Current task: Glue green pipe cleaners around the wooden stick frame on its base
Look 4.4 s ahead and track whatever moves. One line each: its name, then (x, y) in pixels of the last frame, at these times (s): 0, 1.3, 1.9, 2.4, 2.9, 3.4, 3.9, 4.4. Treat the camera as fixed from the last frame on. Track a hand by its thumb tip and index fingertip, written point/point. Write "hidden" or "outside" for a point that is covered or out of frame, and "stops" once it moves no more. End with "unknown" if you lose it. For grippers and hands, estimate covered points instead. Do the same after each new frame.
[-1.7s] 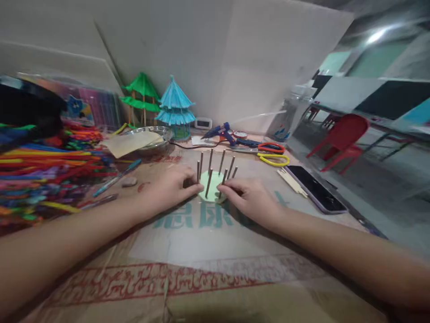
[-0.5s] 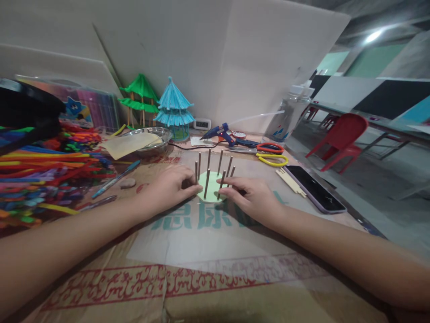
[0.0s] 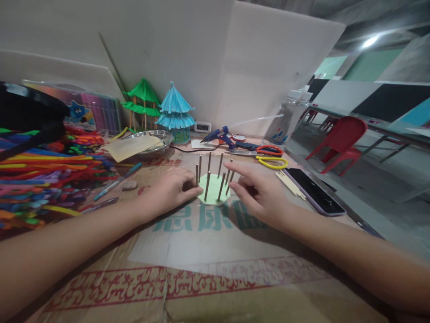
left hand: (202, 190)/(198, 191) (194, 179)/(195, 171) (206, 190)/(220, 171) (200, 182)/(210, 160) (199, 195)/(203, 158) (206, 208)/(207, 176) (206, 207)/(207, 175) (206, 202)/(212, 168)
right hand: (233, 184)/(222, 167) (234, 185)/(224, 168) (233, 185)/(224, 167) (234, 189)/(226, 175) (224, 195)/(219, 197) (219, 197)/(217, 195) (219, 200)/(219, 202) (229, 194)/(222, 172)

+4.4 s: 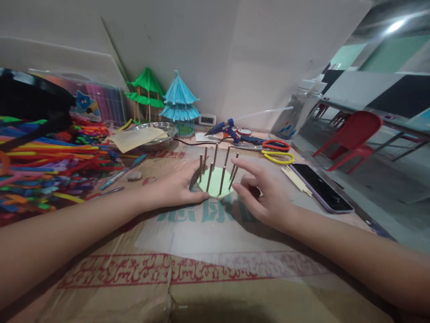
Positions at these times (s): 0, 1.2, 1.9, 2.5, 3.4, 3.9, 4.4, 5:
left hand: (209, 195)/(217, 162) (207, 186)/(220, 157) (209, 186)/(220, 160) (208, 187)/(221, 157) (200, 172)/(203, 161) (198, 171)/(198, 143) (203, 182)/(206, 168) (202, 177)/(219, 162)
right hand: (234, 188)/(227, 165) (234, 179)/(234, 193) (230, 180)/(237, 196) (231, 181)/(237, 195) (231, 172)/(220, 161) (224, 180)/(218, 177) (220, 182)/(219, 185) (220, 182)/(219, 186)

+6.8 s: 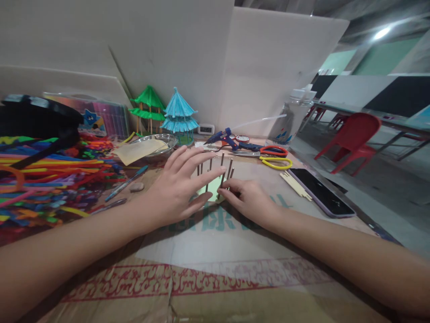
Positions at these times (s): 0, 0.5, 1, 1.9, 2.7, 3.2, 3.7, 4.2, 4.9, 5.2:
wooden stick frame on green base: (215, 184) (214, 183) (215, 182) (213, 177) stops
left hand: (208, 193)/(224, 172) (203, 186)/(214, 160) (200, 188)/(212, 171) (201, 186)/(199, 154) (156, 163)/(154, 168) (162, 179)/(155, 182) (136, 169)/(130, 171) (106, 169)/(114, 169) (10, 187)/(34, 189) (2, 207)/(29, 205)
right hand: (221, 190)/(219, 194) (226, 184)/(223, 187) (231, 185)/(218, 170) (239, 172)/(236, 167) (238, 167)/(235, 165) (237, 168)/(235, 166) (237, 170)/(234, 166) (234, 171)/(233, 166) (230, 171)/(232, 166) (230, 171)/(231, 167)

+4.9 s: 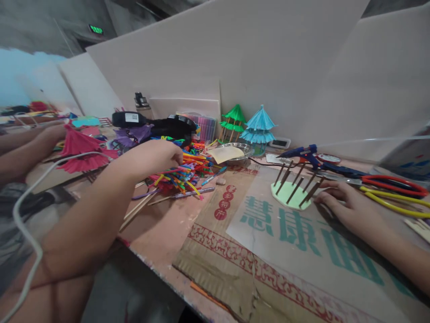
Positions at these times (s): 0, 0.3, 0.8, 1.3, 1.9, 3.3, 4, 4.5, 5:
green pipe cleaner: hidden hidden (215, 144) hidden (395, 206) (352, 225) (353, 225) (358, 225) (367, 228)
left hand: (176, 164)/(179, 167) (169, 173)/(174, 176) (210, 149)/(208, 151) unknown
right hand: (316, 193)/(318, 188) (314, 193)/(315, 189) (328, 187)/(332, 184) unknown

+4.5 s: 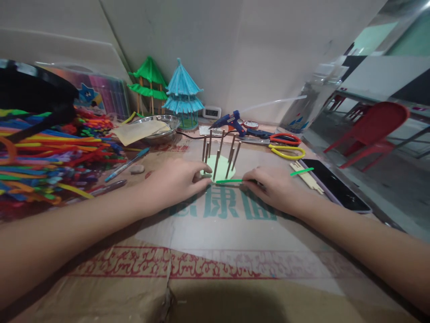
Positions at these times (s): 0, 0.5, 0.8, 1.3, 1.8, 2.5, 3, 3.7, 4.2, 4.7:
green pipe cleaner: (262, 179) (267, 180) (266, 179) (278, 180) (279, 181) (277, 180) (269, 186) (260, 192) stops
pinkish-red pipe cleaner: (107, 188) (107, 188) (128, 182) (160, 173) (30, 88) (76, 135) (114, 161) (84, 148) hidden hidden
left hand: (209, 179)/(207, 175) (213, 180)/(212, 181) (204, 174)/(201, 176) (145, 183)/(150, 187) outside/(49, 104) (102, 136)/(107, 140) (110, 155)/(131, 147) (18, 133)/(23, 140) (0, 115)/(4, 121) (55, 118)/(61, 126)
right hand: (244, 184)/(243, 183) (237, 181)/(237, 182) (239, 180)/(239, 182) (239, 180)/(238, 182) (238, 179)/(238, 182) (239, 180)/(238, 181) (252, 182)/(251, 180) (123, 155)/(129, 158) (43, 142)/(52, 144) (118, 233)/(126, 240)

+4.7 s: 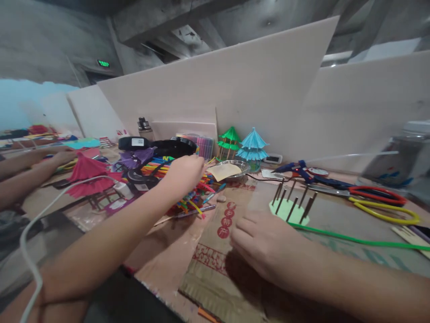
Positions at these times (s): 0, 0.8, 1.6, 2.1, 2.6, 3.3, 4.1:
green pipe cleaner: (359, 241) (359, 235) (328, 234) stops
blue hot glue gun: (294, 168) (294, 168) (294, 168) (297, 169) (322, 161) (327, 185) (336, 227)
left hand: (203, 167)/(199, 170) (276, 208)/(274, 211) (286, 223)/(285, 224) (288, 221)/(286, 219) (284, 218)/(282, 217) (281, 210)/(275, 209) (275, 206)/(271, 211)
right hand: (237, 239)/(238, 247) (315, 234)/(312, 232) (325, 198)/(322, 194) (299, 175)/(304, 174) (311, 171)/(317, 178) unknown

